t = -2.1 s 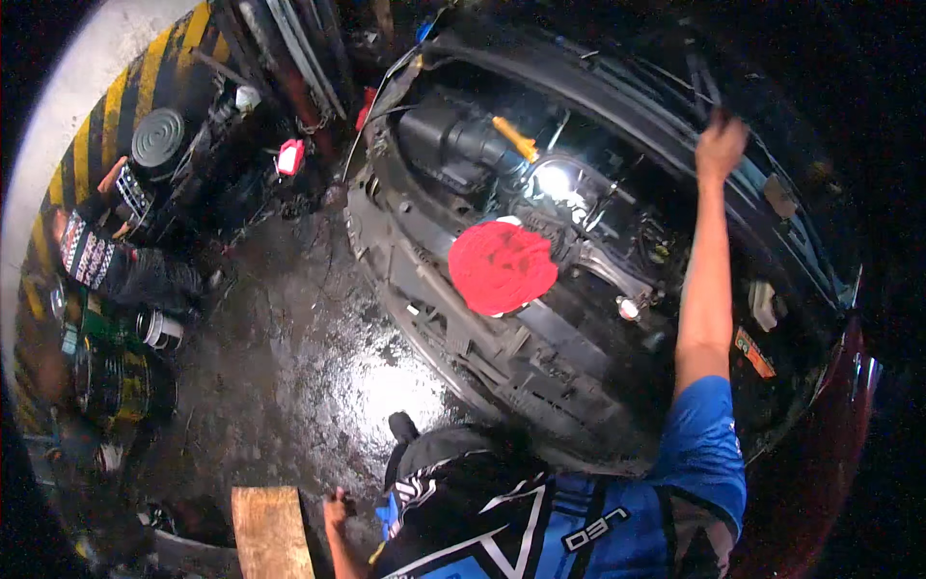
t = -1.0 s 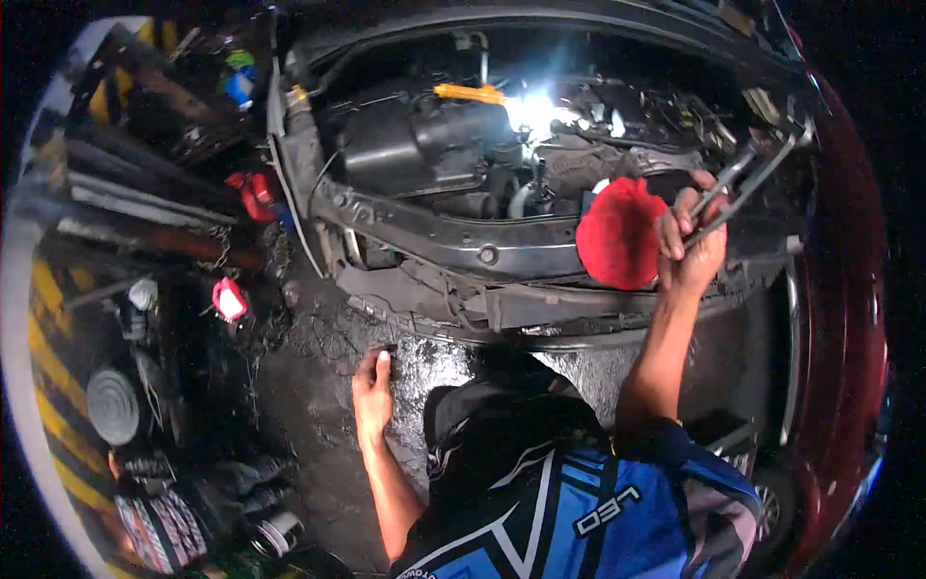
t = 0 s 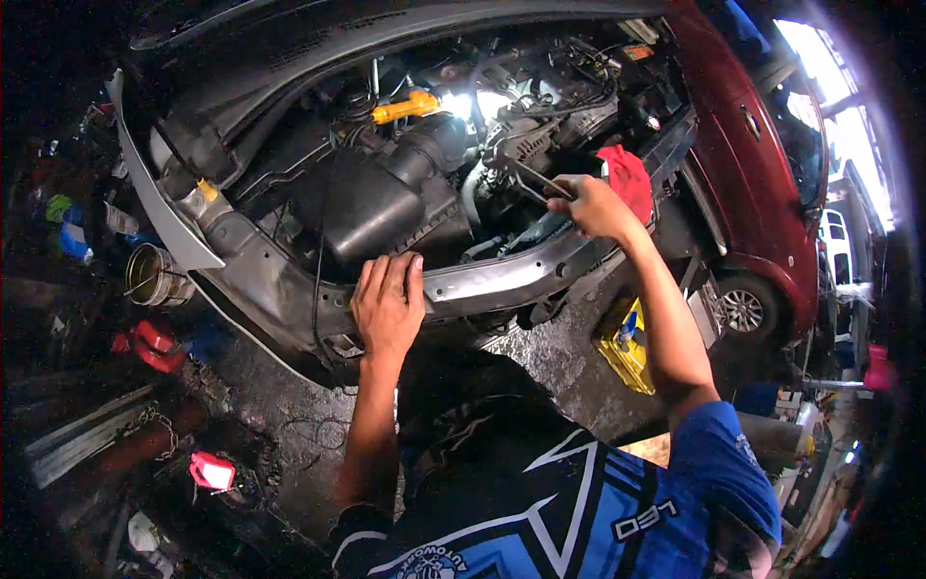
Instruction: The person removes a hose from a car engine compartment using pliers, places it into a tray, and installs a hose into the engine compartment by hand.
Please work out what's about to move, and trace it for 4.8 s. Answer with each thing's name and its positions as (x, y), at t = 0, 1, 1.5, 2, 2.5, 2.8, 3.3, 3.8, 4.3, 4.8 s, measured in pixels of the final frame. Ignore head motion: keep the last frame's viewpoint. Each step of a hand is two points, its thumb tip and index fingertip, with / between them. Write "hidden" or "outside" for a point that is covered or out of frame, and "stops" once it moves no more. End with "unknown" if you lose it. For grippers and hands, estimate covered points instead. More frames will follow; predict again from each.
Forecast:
silver tongue-and-groove pliers: (537, 179) (532, 188) (472, 266) (484, 203) (481, 185) (483, 184) (486, 197) stops
left hand: (417, 262)/(413, 259) (424, 264)/(415, 262) (426, 209)/(437, 196) (492, 276)/(475, 244) (473, 195)/(468, 206) (480, 202)/(480, 212) (481, 204)/(471, 211) (478, 212)/(479, 213) (475, 212)/(475, 214) (474, 213)/(470, 206)
right hand: (553, 206)/(556, 201) (548, 203)/(545, 200) (513, 316)/(485, 299) (491, 219)/(480, 226) (478, 211)/(478, 213) (467, 222)/(466, 223) (478, 238)/(486, 233) stops

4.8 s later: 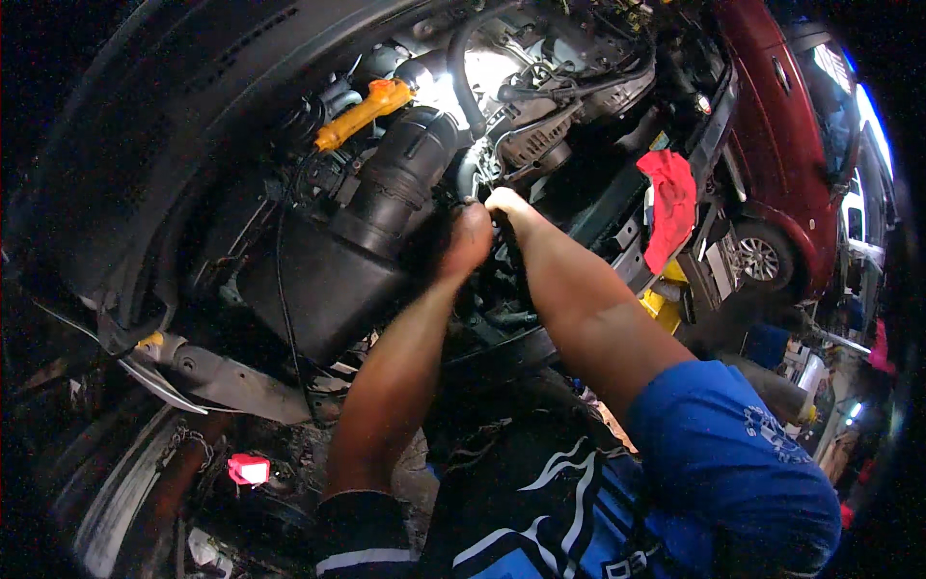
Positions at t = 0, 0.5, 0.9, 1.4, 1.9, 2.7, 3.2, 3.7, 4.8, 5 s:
left hand: (475, 211)/(469, 202) (479, 216)/(472, 203) (479, 227)/(474, 223) (487, 210)/(487, 215) stops

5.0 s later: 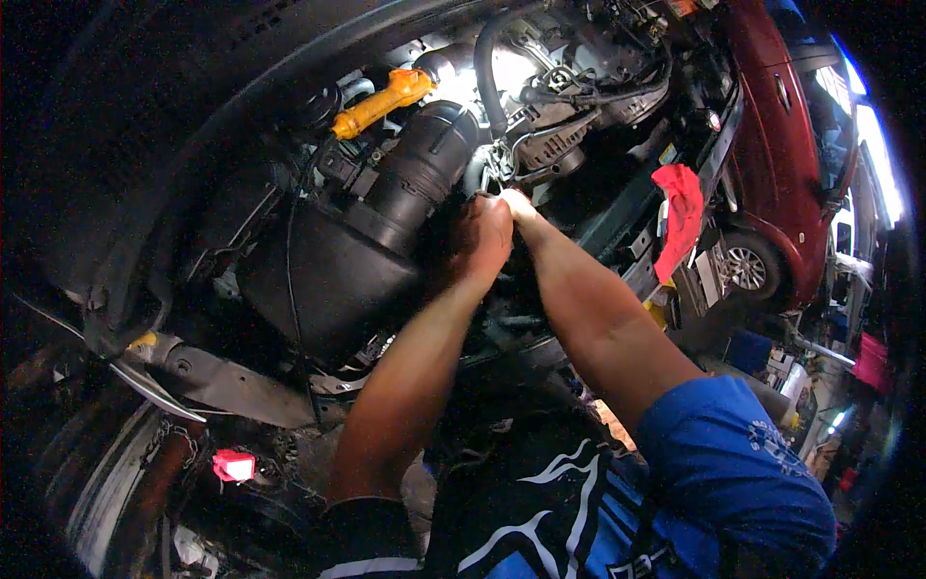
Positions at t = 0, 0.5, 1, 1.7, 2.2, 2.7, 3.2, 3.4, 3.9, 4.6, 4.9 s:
silver tongue-and-groove pliers: (493, 178) (494, 189) (496, 190) (496, 187) (496, 184) (493, 188) (498, 193) (498, 193) (497, 194) (490, 208) (486, 198)
left hand: (496, 208)/(495, 216) (501, 214)/(499, 216) (499, 214)/(496, 215) (508, 220)/(509, 223) (510, 219)/(507, 231) (515, 204)/(522, 212) (510, 231)/(511, 233) (504, 235)/(504, 233) (511, 236)/(502, 234) (508, 232)/(504, 239) (500, 238)/(499, 237)
right hand: (483, 212)/(495, 211) (471, 171)/(458, 203) (473, 187)/(471, 195) (479, 199)/(472, 194) (477, 205)/(478, 201) (487, 215)/(489, 213) (493, 223)/(496, 222) (490, 227)/(499, 220) (487, 217)/(486, 218) (477, 206)/(473, 198) (466, 222)/(459, 215)

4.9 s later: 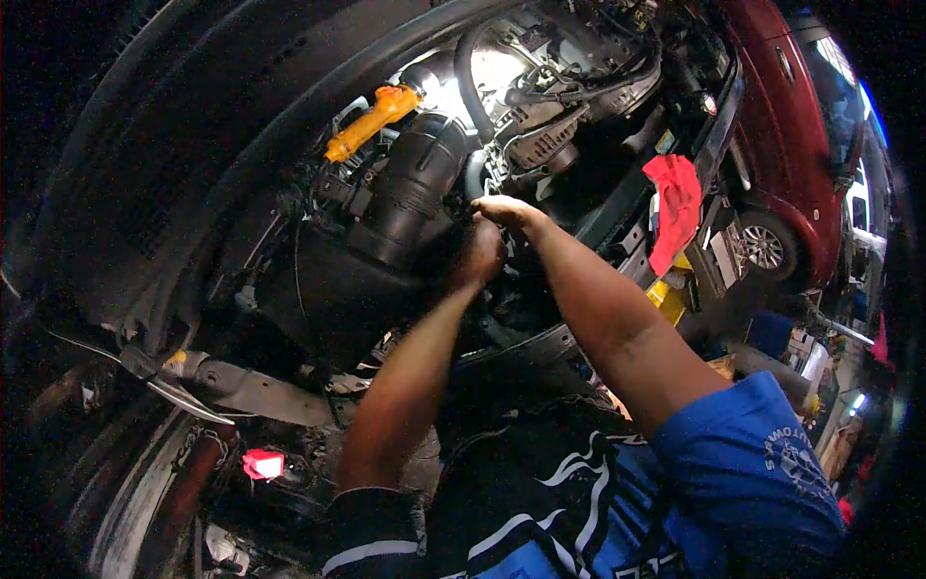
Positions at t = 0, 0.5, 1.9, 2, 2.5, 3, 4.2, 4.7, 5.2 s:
left hand: (505, 235)/(504, 234) (479, 217)/(478, 217) (481, 219)/(479, 220) (482, 216)/(480, 216) (478, 214)/(477, 223) (473, 223)/(471, 227) (477, 218)/(477, 223) (483, 220)/(481, 216) (500, 253)/(480, 203)
right hand: (469, 221)/(463, 215) (469, 208)/(465, 204) (460, 206)/(458, 204) (460, 209)/(460, 204) (462, 200)/(460, 199) (461, 201)/(463, 195) (477, 193)/(471, 189) (471, 187)/(470, 194) (461, 188)/(475, 200)

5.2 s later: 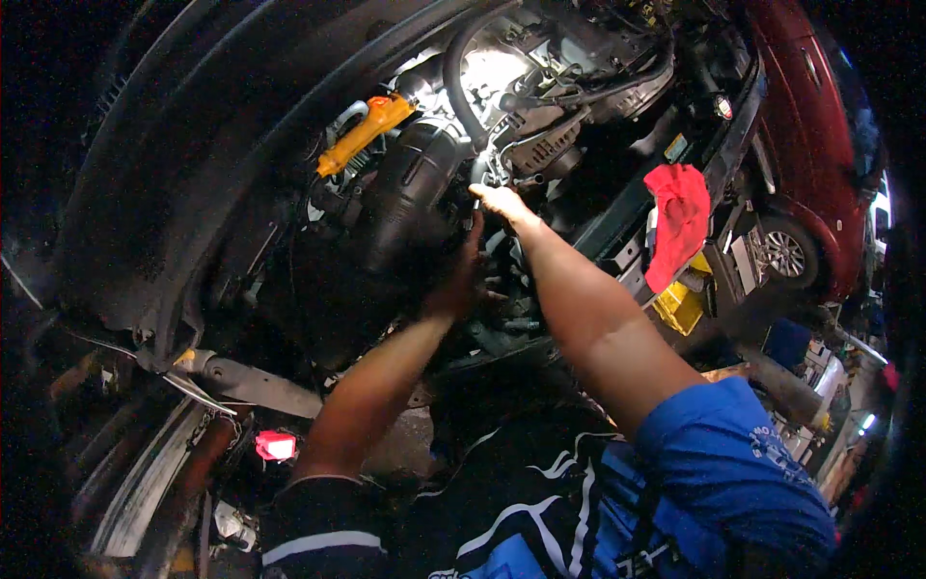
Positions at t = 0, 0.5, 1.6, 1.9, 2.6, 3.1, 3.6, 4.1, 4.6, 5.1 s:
silver tongue-and-groove pliers: (479, 207) (474, 216) (498, 219) (507, 219) (514, 214) (502, 213) (498, 229) (504, 223) (504, 218) (483, 189)
left hand: (496, 260)/(477, 210) (454, 221)/(497, 233) (509, 243)/(522, 244) (519, 249)/(520, 248) (530, 241)/(533, 241) (530, 243)/(535, 245) (519, 240)/(527, 242) (511, 232)/(520, 234) (492, 204)/(505, 210) (467, 184)/(486, 186)
right hand: (468, 188)/(484, 200) (464, 189)/(480, 208) (475, 202)/(487, 207) (488, 208)/(493, 209) (483, 205)/(491, 212) (488, 216)/(494, 221) (486, 230)/(495, 225) (475, 217)/(470, 220) (504, 221)/(503, 218) (495, 205)/(502, 206)

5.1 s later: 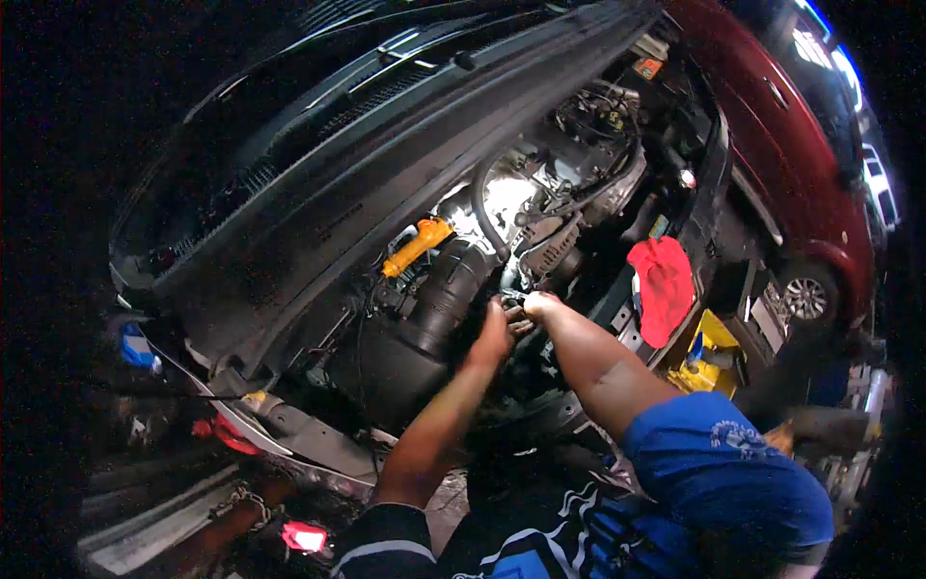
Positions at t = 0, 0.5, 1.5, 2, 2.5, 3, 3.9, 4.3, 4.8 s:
silver tongue-and-groove pliers: (514, 304) (510, 286) (617, 304) (671, 335) (689, 358) (688, 367) (688, 367) hidden hidden
left hand: (496, 291)/(512, 292) (524, 299)/(514, 305) (738, 358)/(719, 347) (746, 375)/(744, 370) (680, 346)/(666, 341) (684, 352)/(673, 359) (602, 446)/(600, 444) (646, 421)/(628, 422) (563, 433)/(536, 413)
right hand: (522, 312)/(529, 313) (522, 292)/(530, 289) (730, 392)/(746, 371) (738, 402)/(762, 371) (732, 351)/(729, 353) (781, 320)/(769, 315) (684, 352)/(680, 353) (712, 312)/(707, 314) (687, 170)/(693, 150)

